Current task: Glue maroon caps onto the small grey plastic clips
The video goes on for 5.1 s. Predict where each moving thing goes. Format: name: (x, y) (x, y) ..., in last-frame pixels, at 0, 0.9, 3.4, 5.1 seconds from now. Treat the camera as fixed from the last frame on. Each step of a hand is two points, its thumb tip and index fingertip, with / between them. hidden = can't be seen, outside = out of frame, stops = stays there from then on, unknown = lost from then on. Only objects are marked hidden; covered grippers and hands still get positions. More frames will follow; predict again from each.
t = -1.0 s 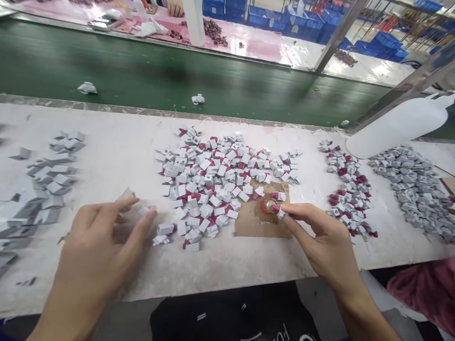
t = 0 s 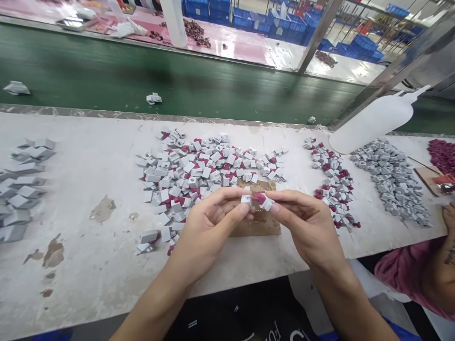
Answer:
grey clip with maroon cap: (264, 201) (233, 113) (80, 87) (80, 87)
grey clip with maroon cap: (311, 120) (298, 118) (270, 211) (219, 103)
grey clip with maroon cap: hidden hidden (312, 120) (280, 132)
left hand: (254, 200)/(255, 195) (236, 106)/(231, 116) unknown
right hand: (266, 204)/(264, 195) (292, 119)/(290, 110) (275, 212)/(271, 202) (278, 138)/(280, 138)

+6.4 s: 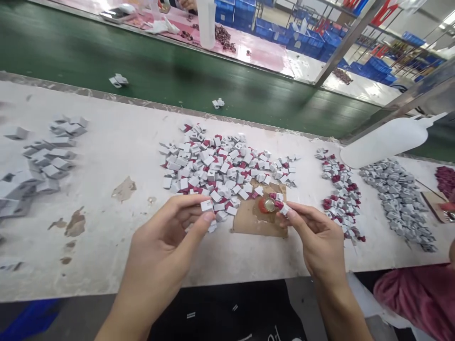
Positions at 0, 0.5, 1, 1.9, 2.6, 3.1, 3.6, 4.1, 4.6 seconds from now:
grey clip with maroon cap: (282, 207) (279, 209) (287, 208) (314, 194) (247, 108) (209, 93) stops
small grey plastic clip: (207, 206) (236, 212) (255, 207) (283, 207) hidden hidden hidden hidden hidden
grey clip with maroon cap: hidden (339, 134) (339, 134) (339, 134) (308, 128) (302, 157) (292, 207) (281, 208) (280, 207)
small grey plastic clip: hidden hidden hidden hidden hidden hidden (72, 203) (168, 211) (234, 210)
left hand: (216, 209)/(208, 203) (242, 216)/(237, 212) (264, 212)/(261, 203) (289, 208)/(290, 209) (249, 108)/(242, 103) (85, 193)/(79, 180) (81, 206)/(70, 204) (177, 214)/(172, 207) (245, 214)/(237, 208)
right hand: (286, 209)/(286, 204) (282, 214)/(281, 209) (289, 210)/(288, 206) (297, 209)/(290, 202) (305, 120)/(303, 125) unknown

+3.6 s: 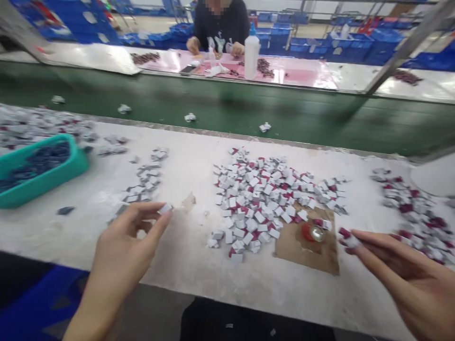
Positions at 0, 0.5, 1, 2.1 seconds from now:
grey clip with maroon cap: (348, 238) (339, 240) (339, 239) (404, 233)
small grey plastic clip: (166, 208) (225, 224) (284, 233) (361, 229)
left hand: (171, 212)/(164, 208) (234, 228)/(228, 220) (296, 240)/(285, 230) (386, 244)/(374, 237)
right hand: (352, 245)/(353, 234) (342, 243)/(337, 236) (340, 242)/(333, 237) (375, 240)/(364, 226)

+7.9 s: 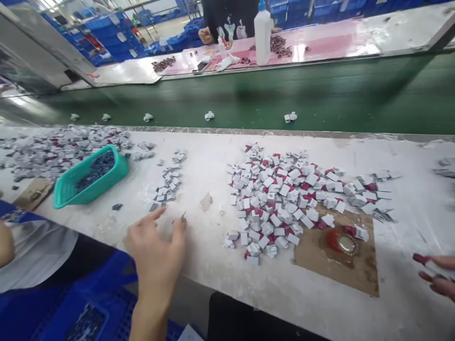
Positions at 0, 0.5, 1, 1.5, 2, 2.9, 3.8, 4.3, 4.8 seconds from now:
grey clip with maroon cap: hidden hidden (399, 256) (372, 257) (379, 260) (433, 249) (305, 111) (271, 124) (271, 124)
small grey plastic clip: hidden (156, 231) (188, 223) (274, 237) (313, 239) (380, 231) hidden hidden hidden
grey clip with maroon cap: hidden hidden hidden hidden outside outside (424, 119) (409, 166) (384, 251)
left hand: (176, 220)/(165, 212) (163, 227)/(161, 226) (192, 221)/(184, 217) (284, 245)/(273, 230) (325, 248)/(314, 237) (391, 237)/(396, 235) (315, 107)/(305, 104) (179, 191)/(176, 182) (179, 194)/(177, 192)

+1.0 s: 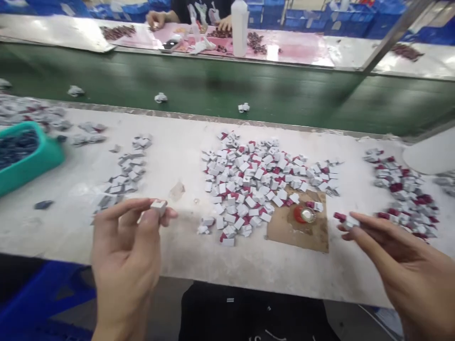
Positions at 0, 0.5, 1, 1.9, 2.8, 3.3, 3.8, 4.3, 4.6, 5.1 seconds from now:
grey clip with maroon cap: (346, 221) (328, 219) (333, 220) (366, 199) (280, 105) (250, 103) stops
small grey plastic clip: (159, 206) (251, 214) (285, 211) (334, 197) hidden hidden hidden hidden hidden hidden
grey clip with maroon cap: hidden hidden (430, 126) (430, 126) (364, 121) (355, 152) (337, 216) (331, 210) (330, 215) (330, 218)
small grey plastic clip: hidden hidden hidden hidden hidden hidden (136, 179) (226, 199) (254, 208) (289, 229)
left hand: (164, 204)/(154, 200) (260, 218)/(251, 209) (295, 217)/(286, 211) (341, 201)/(345, 199) (288, 102)/(280, 99) (147, 175)/(143, 167) (147, 178)/(144, 178) (232, 195)/(224, 191) (260, 207)/(254, 206) (296, 230)/(292, 224)
right hand: (353, 229)/(358, 215) (328, 223)/(327, 216) (332, 223)/(330, 214) (352, 209)/(345, 193) (357, 116)/(361, 112) unknown

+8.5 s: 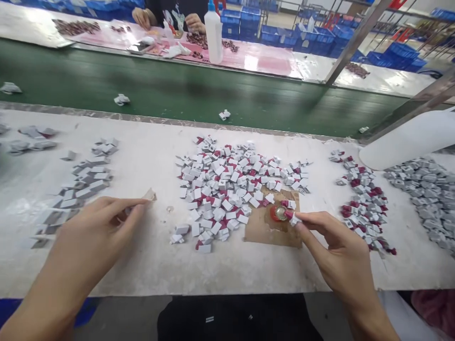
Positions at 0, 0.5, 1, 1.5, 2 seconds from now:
grey clip with maroon cap: (292, 217) (290, 218) (310, 211) (300, 225) (307, 230)
small grey plastic clip: hidden hidden (248, 207) (283, 221) (295, 226)
right hand: (296, 223)/(290, 218) (296, 223)/(289, 219) (313, 215)/(308, 206) (301, 226)/(297, 217) (307, 230)/(306, 222)

